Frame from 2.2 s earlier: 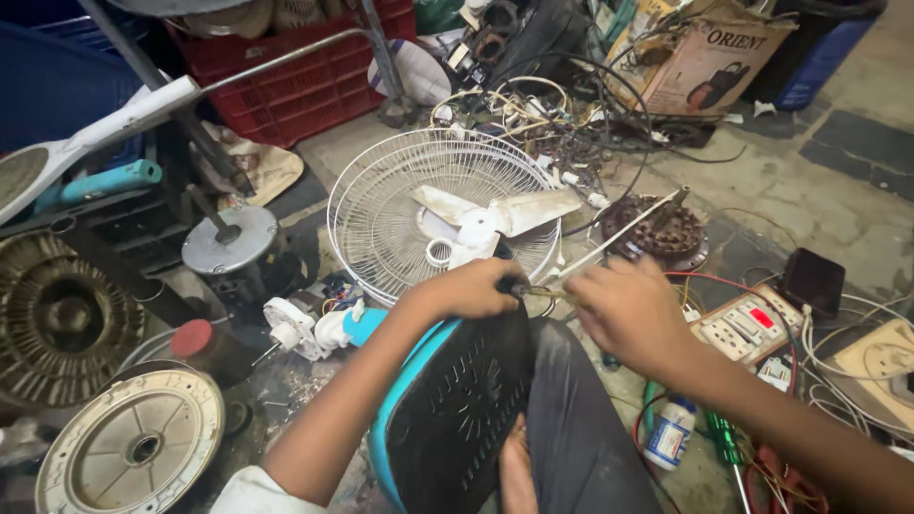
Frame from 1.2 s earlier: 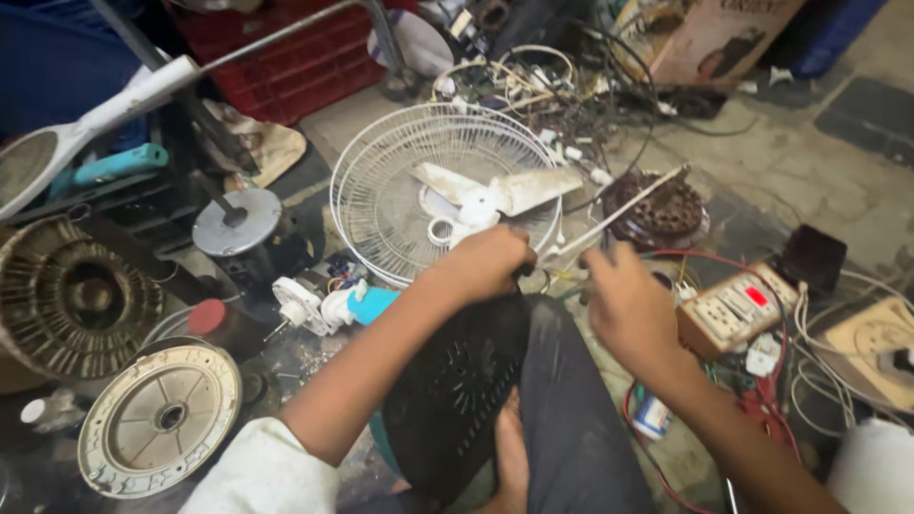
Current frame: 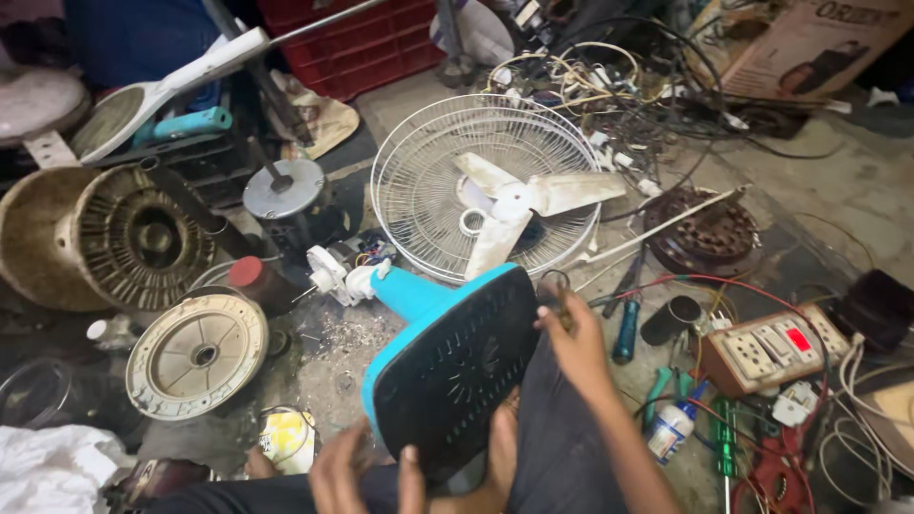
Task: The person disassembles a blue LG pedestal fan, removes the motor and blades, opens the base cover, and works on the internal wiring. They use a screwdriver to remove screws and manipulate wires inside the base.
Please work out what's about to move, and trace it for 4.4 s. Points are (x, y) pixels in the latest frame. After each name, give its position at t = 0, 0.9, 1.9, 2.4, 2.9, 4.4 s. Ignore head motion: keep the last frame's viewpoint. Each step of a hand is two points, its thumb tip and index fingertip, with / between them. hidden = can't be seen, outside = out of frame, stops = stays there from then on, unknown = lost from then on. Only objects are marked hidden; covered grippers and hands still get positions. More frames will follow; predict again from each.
black vented base cover: (460, 374) (668, 424) (567, 225) stops
yellow screwdriver: (563, 311) hidden (507, 343) (503, 320) (506, 324) (550, 376)
left hand: (429, 447)/(383, 417) (505, 479)/(472, 451) (464, 483)/(465, 478) (466, 480)/(467, 474) (453, 479)/(456, 471) (474, 374)/(468, 365)
right hand: (549, 311)/(549, 286) (728, 343)/(722, 343) (493, 353)/(489, 327) (483, 332)/(481, 317) (489, 322)/(492, 311) (531, 373)/(532, 379)

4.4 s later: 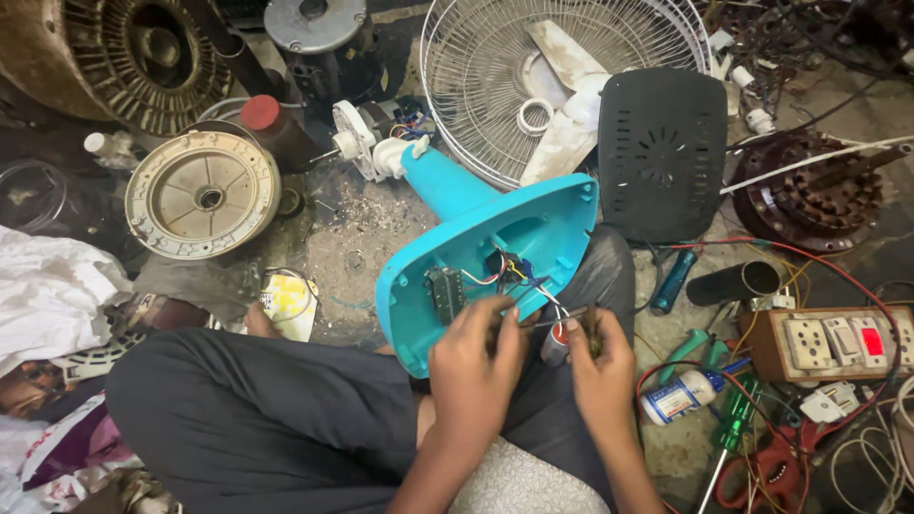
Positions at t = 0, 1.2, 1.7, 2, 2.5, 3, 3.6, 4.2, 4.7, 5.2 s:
yellow screwdriver: (593, 331) (586, 333) (584, 333) (577, 326) (576, 325) (578, 323) (586, 326) (617, 331) (554, 246) (536, 236)
silver cylindrical capacitor: (557, 343) (538, 318) (539, 318) (541, 318) (542, 313) (543, 311) (570, 305) (530, 302) stops
bundle of colored fan wires: (514, 281) (497, 284) (501, 280) (503, 278) (503, 277) (495, 277) (499, 280) (493, 271) (480, 267) (467, 265)
left hand: (513, 316)/(507, 303) (485, 357)/(487, 347) (509, 355)/(511, 343) (511, 354)/(513, 347) (534, 344)/(535, 342) (540, 348)/(539, 338) (556, 339)/(553, 331) (498, 342)/(500, 344) (504, 338)/(505, 335) (508, 337)/(507, 339)
right hand: (571, 322)/(570, 328) (548, 330)/(560, 309) (548, 330)/(561, 310) (536, 336)/(555, 303) (541, 328)/(554, 306) (547, 327)/(558, 299) (568, 320)/(579, 298) (585, 304)/(588, 290) (522, 259)/(515, 248) (500, 254)/(500, 245)

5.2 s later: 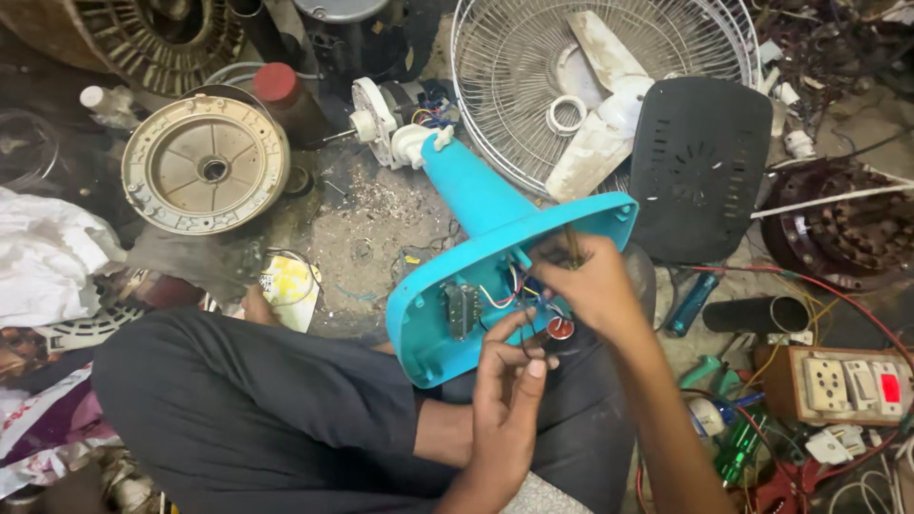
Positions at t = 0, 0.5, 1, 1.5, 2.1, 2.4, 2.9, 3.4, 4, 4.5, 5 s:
yellow screwdriver: (573, 250) (559, 262) (569, 301) (581, 311) (610, 283) (590, 314) hidden hidden hidden (584, 323) (585, 328)
bundle of colored fan wires: (520, 293) (511, 289) (510, 299) (517, 304) (532, 301) (526, 305) (523, 311) (520, 315) (526, 320) (524, 317) (531, 314)
left hand: (538, 361)/(536, 362) (540, 364)/(537, 360) (546, 379)/(538, 371) (522, 368)/(527, 357) (536, 315)/(528, 306) (518, 319)/(525, 320) (514, 341)/(515, 342) (510, 343)/(503, 342) (523, 360)/(519, 351) stops
right hand: (532, 264)/(531, 255) (526, 277)/(530, 263) (543, 310)/(527, 304) (543, 323)/(544, 307) (565, 310)/(555, 285) (547, 335)/(551, 302) (560, 305)/(558, 293) (554, 372)/(554, 350) (568, 416)/(526, 380) (551, 296)/(545, 299) (561, 297)/(552, 297)

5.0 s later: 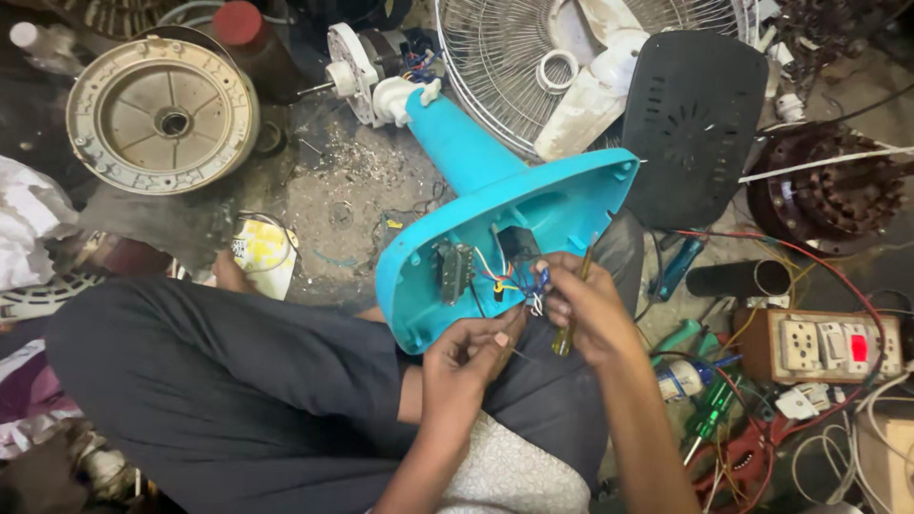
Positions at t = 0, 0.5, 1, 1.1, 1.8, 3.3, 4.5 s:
yellow screwdriver: (571, 304) (563, 285) (590, 297) (590, 297) (571, 283) hidden hidden
bundle of colored fan wires: (517, 288) (517, 288) (519, 289) (517, 288) (515, 288) (515, 293) (498, 284)
left hand: (502, 338)/(505, 331) (506, 331)/(489, 298) (488, 293)/(495, 291) (485, 293)/(494, 295) (512, 310)/(507, 298) (488, 302)/(496, 297) (494, 308)/(501, 301)
right hand: (549, 271)/(539, 271) (544, 294)/(550, 273) (548, 296)/(551, 283) (546, 296)/(550, 282) (531, 296)/(541, 278) (550, 315)/(549, 302) (503, 280)/(498, 265)

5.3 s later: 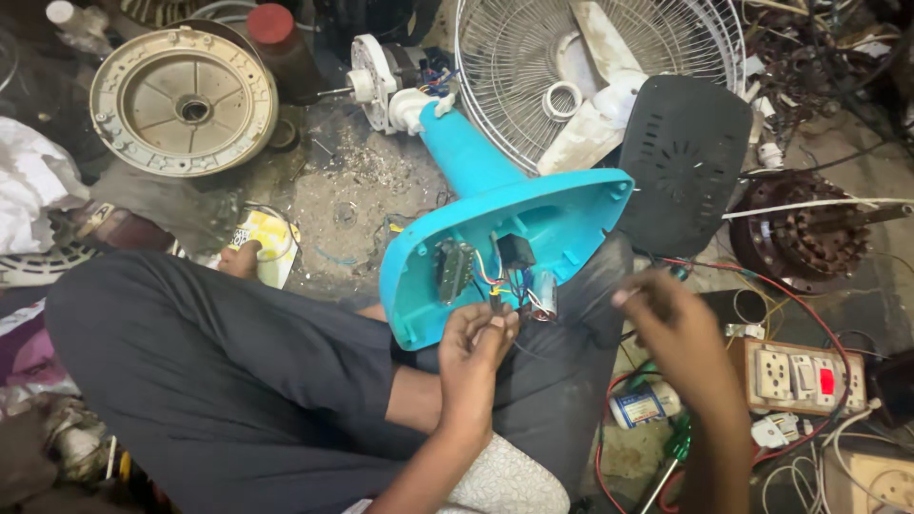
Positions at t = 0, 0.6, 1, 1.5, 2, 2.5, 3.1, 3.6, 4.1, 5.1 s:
yellow screwdriver: hidden (558, 420) (505, 454) (546, 466) outside stops
silver cylindrical capacitor: (544, 294) (544, 294) (544, 294) (544, 294) (544, 294) (590, 300) (592, 377) (546, 391) (551, 393) (547, 399)
bundle of colored fan wires: (510, 291) (511, 297) (520, 307) (523, 345) stops
left hand: (494, 323)/(492, 313) (537, 375)/(538, 360) (511, 405)/(516, 391) (489, 439)/(487, 432) (435, 425)/(444, 424) (437, 410)/(450, 413) (447, 410)/(456, 402) (450, 400)/(464, 399) (436, 396)/(451, 393) (429, 389)/(442, 385)
right hand: (620, 301)/(626, 288) (560, 458)/(560, 424) (499, 475)/(511, 461) (527, 467)/(539, 456) (589, 385)/(596, 356) (583, 361)/(596, 325) (564, 423)/(592, 395) (571, 417)/(583, 399) (573, 413)/(586, 395) (547, 422)/(568, 393)

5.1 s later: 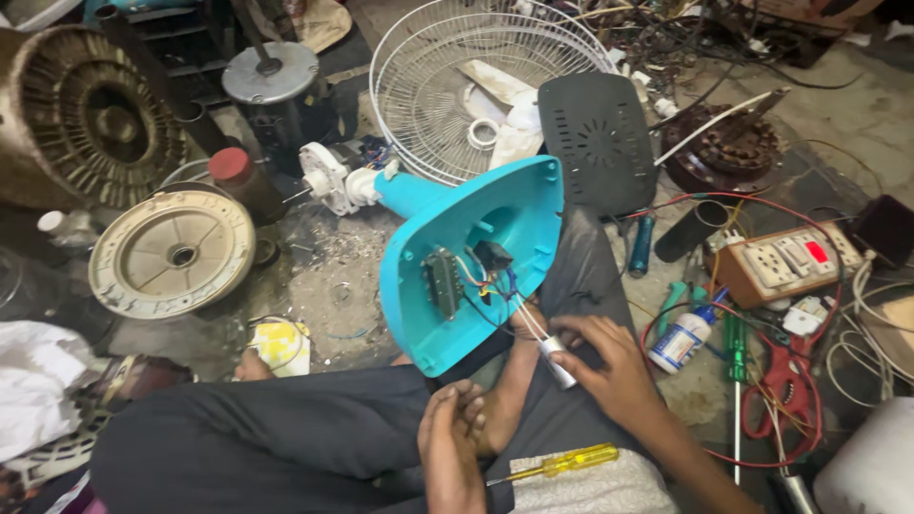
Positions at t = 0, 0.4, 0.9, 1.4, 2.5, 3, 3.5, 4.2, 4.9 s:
silver cylindrical capacitor: (558, 363) (566, 357) (561, 355) (558, 340) (556, 322) (549, 316) (545, 310) (535, 313) hidden
left hand: (449, 394)/(460, 387) (451, 395)/(462, 388) (449, 396)/(460, 388) (448, 397)/(459, 389) (446, 397)/(457, 389) (445, 396)/(456, 389) (445, 396)/(457, 388) (444, 397)/(455, 389) (509, 354)/(487, 320)
right hand: (554, 360)/(558, 327) (545, 382)/(554, 323) (566, 347)/(558, 330) (576, 306)/(571, 313) (557, 314)/(571, 305) (558, 314)/(568, 300) (539, 360)/(535, 313) (553, 314)/(550, 303) (500, 295)/(499, 274)

